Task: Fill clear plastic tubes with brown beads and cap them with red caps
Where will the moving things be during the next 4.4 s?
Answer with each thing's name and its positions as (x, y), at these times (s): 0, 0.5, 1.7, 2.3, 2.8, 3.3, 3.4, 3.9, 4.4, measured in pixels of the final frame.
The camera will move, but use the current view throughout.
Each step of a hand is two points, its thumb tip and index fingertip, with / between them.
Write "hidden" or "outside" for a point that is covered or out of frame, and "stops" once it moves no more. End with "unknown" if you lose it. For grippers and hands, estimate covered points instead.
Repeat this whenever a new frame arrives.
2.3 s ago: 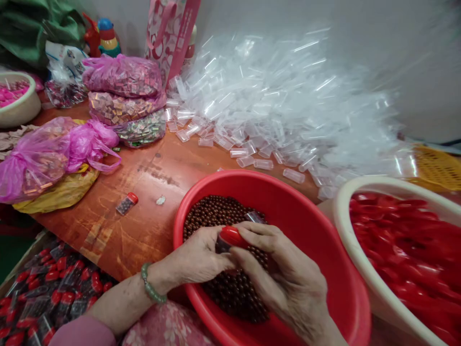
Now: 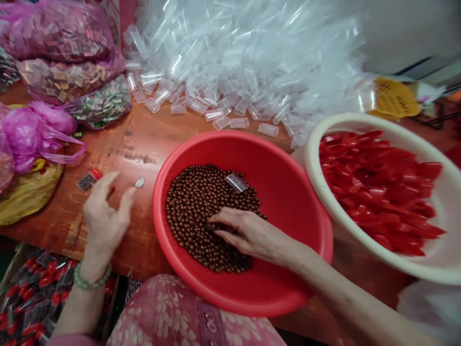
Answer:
bead-filled tube with red cap: (130, 202) (101, 196) stops
clear tube of brown beads: hidden (215, 227) (200, 225) (224, 222) (238, 223) (290, 262) (292, 279) (293, 280) (247, 266)
small bunch of red caps: hidden hidden hidden hidden hidden (423, 244) (384, 242) (380, 270) (289, 261)
left hand: (134, 192)/(122, 175) (226, 232)/(236, 225) (233, 241)/(218, 229) (248, 229)/(237, 224) (283, 238)/(253, 208) (330, 295)/(305, 235) (340, 309)/(313, 247) (355, 328)/(317, 274) (308, 322)/(272, 261)
right hand: (218, 229)/(208, 226) (237, 231)/(223, 231) (239, 188)/(231, 178) (327, 177)/(310, 173) unknown

